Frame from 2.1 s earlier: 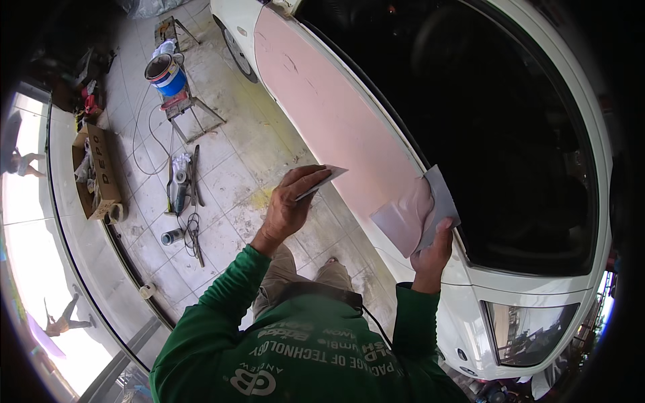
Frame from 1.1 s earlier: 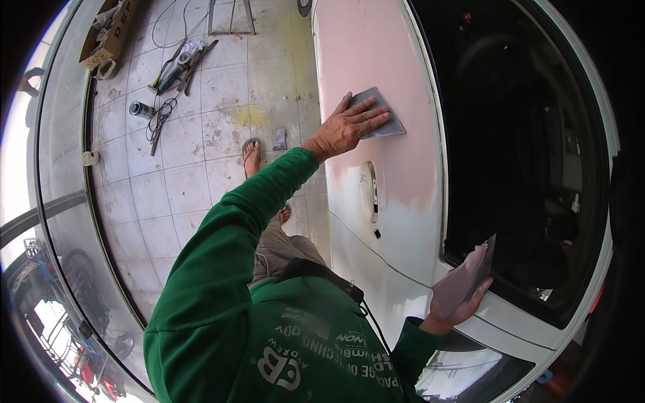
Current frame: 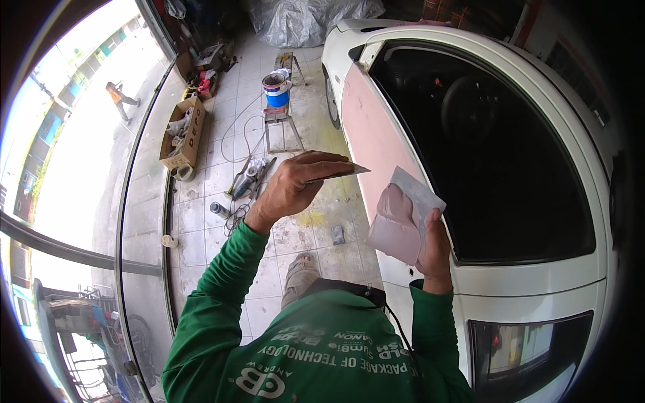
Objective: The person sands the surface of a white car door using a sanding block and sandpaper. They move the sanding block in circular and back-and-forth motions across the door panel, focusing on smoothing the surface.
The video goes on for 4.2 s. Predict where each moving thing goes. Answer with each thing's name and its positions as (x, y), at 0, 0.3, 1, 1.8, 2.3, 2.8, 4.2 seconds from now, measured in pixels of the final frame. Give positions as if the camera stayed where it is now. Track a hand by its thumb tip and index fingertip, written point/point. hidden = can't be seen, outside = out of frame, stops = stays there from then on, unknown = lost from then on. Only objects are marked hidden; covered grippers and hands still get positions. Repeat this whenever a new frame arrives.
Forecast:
thin metal putty spreader: (339, 173) (351, 190) (315, 144) (322, 123) (343, 85) (337, 85) (348, 91)
metal plate with pink body filler: (405, 216) (380, 193) (368, 175) (413, 130) (411, 106) (402, 95) (409, 102)
left hand: (324, 177)/(350, 167) (351, 207)/(366, 207) (305, 151)/(325, 145) (321, 124)/(325, 119) (338, 90)/(343, 83) (335, 89)/(340, 81) (343, 99)/(349, 86)
right hand: (436, 210)/(409, 198) (406, 175)/(389, 175) (375, 182)/(390, 167) (431, 115)/(419, 117) (423, 89)/(415, 98) (412, 81)/(406, 88) (418, 91)/(412, 93)

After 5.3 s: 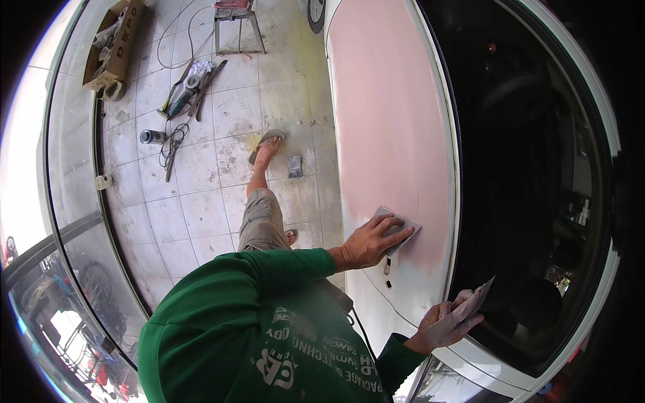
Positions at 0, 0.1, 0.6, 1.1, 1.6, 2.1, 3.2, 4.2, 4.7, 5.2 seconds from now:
thin metal putty spreader: (396, 229) (395, 211) (344, 2) outside outside (379, 36) (385, 274) outside (364, 7) (398, 152)
metal plate with pink body filler: (461, 312) (463, 306) (476, 187) (459, 156) (459, 138) (456, 198) (391, 349) (374, 245) (357, 269) (347, 334)
left hand: (390, 241)/(412, 226) (379, 221)/(403, 203) (342, 10)/outside (357, 7)/outside outside (368, 44)/(385, 26) (378, 285)/(403, 266) outside (350, 17)/(371, 0) (384, 165)/(411, 142)
right hand: (477, 312)/(478, 289) (477, 306)/(479, 282) (503, 189)/(484, 152) (488, 156)/(461, 127) (487, 140)/(462, 110) (485, 196)/(469, 162) (413, 357)/(414, 333) (396, 257)/(394, 225) (377, 275)/(371, 249) (368, 340)/(366, 317)

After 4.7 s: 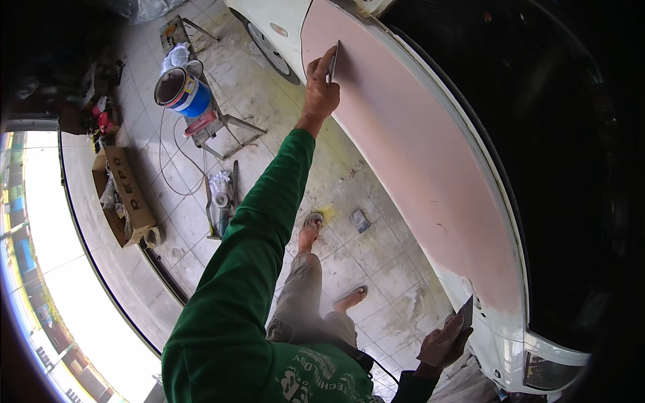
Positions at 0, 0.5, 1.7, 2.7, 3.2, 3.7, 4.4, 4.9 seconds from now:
thin metal putty spreader: (333, 63) (458, 229) (432, 369) (324, 173) (377, 248) (354, 209) (358, 224) (296, 98)
metal plate with pink body filler: (453, 331) (459, 367) (432, 354) (404, 284) (368, 273) (380, 270) (388, 230) (466, 292)
left hand: (328, 85)/(334, 49) (449, 240)/(468, 219) (426, 376)/(446, 365) (291, 163)/(325, 155) (373, 231)/(387, 244) (350, 206)/(357, 202) (350, 223)/(366, 228) (291, 101)/(302, 91)
right hand: (469, 330)/(459, 310) (476, 365)/(470, 349) (448, 358)/(442, 342) (417, 293)/(419, 272) (384, 282)/(379, 266) (396, 280)/(394, 262) (391, 240)/(395, 224) (468, 308)/(477, 292)

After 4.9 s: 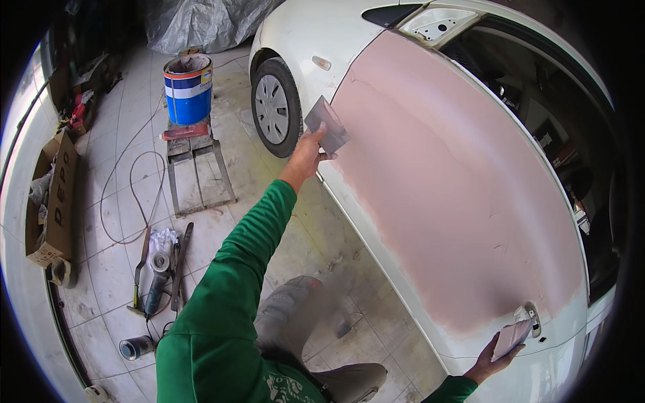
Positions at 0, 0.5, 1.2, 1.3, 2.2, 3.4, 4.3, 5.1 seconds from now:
thin metal putty spreader: (326, 125) (373, 97) (349, 78) (351, 78) (366, 96) (403, 122) (513, 274) (433, 320)
metal plate with pink body filler: (512, 339) (511, 337) (512, 336) (512, 337) (507, 340) (505, 338) (467, 365) (449, 354)
left hand: (326, 121)/(333, 123) (372, 108)/(366, 93) (349, 89)/(345, 77) (352, 91)/(347, 78) (363, 114)/(359, 92) (399, 146)/(398, 118) (495, 292)/(514, 263) (418, 336)/(443, 316)
right hand: (525, 346)/(522, 334) (522, 342)/(520, 330) (522, 342)/(520, 332) (523, 343)/(520, 333) (519, 344)/(518, 331) (517, 345)/(518, 327) (481, 373)/(481, 356) (467, 364)/(463, 345)

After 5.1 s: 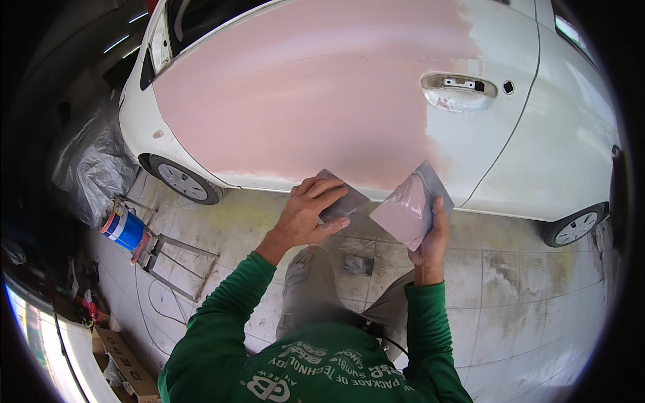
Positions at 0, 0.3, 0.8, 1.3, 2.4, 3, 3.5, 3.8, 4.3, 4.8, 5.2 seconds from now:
thin metal putty spreader: (338, 197) (366, 202) (291, 75) (462, 49) (433, 53) (407, 52) (281, 80) (313, 124) (437, 84) (382, 61) (285, 86)
metal plate with pink body filler: (412, 206) (436, 189) (460, 219) (472, 252) (474, 259) (466, 241) (436, 217) (415, 218) (460, 236) (443, 215) (396, 195)
left hand: (341, 221)/(345, 184) (357, 241)/(381, 213) (289, 113)/(308, 89) (443, 82)/(471, 71) (419, 92)/(448, 75) (403, 93)/(416, 72) (282, 111)/(296, 92) (312, 161)/(331, 129) (427, 127)/(444, 107) (384, 94)/(383, 82) (289, 111)/(288, 103)
right hand: (442, 197)/(421, 184) (465, 191)/(447, 180) (486, 222)/(471, 205) (499, 260)/(486, 241) (501, 264)/(489, 245) (492, 240)/(480, 224) (463, 210)/(447, 198) (444, 213)/(426, 199) (484, 238)/(475, 214) (467, 212)/(454, 193) (417, 182)/(403, 170)

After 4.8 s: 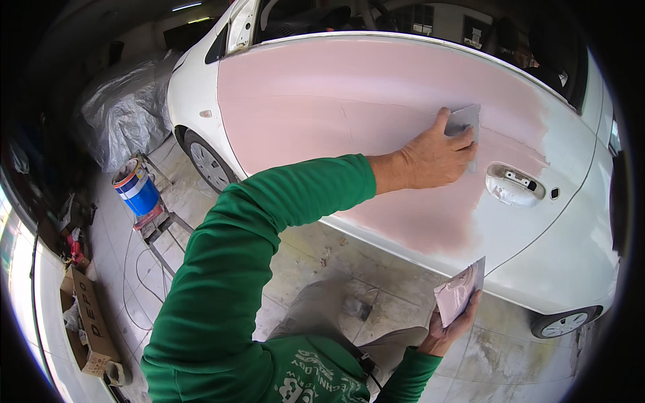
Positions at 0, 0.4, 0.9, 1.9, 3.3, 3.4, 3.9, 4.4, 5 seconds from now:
thin metal putty spreader: (463, 135) (361, 119) (291, 116) (217, 115) (224, 105) (223, 105) (274, 204) (214, 144) (206, 112)
metal plate with pink body filler: (460, 291) (426, 262) (376, 236) (327, 220) (336, 221) (336, 225) (307, 212) (344, 234) (380, 242)
left hand: (453, 167)/(456, 155) (356, 146)/(357, 138) (292, 138)/(291, 134) (221, 135)/(229, 116) (222, 103)/(229, 110) (224, 103)/(228, 109) (262, 205)/(279, 191) (210, 142)/(214, 141) (204, 109)/(207, 109)
right hand: (482, 295)/(475, 274) (450, 257)/(440, 241) (395, 221)/(384, 214) (341, 203)/(332, 203) (351, 204)/(339, 201) (352, 208)/(339, 205) (327, 199)/(315, 195) (363, 223)/(350, 221) (398, 231)/(387, 223)

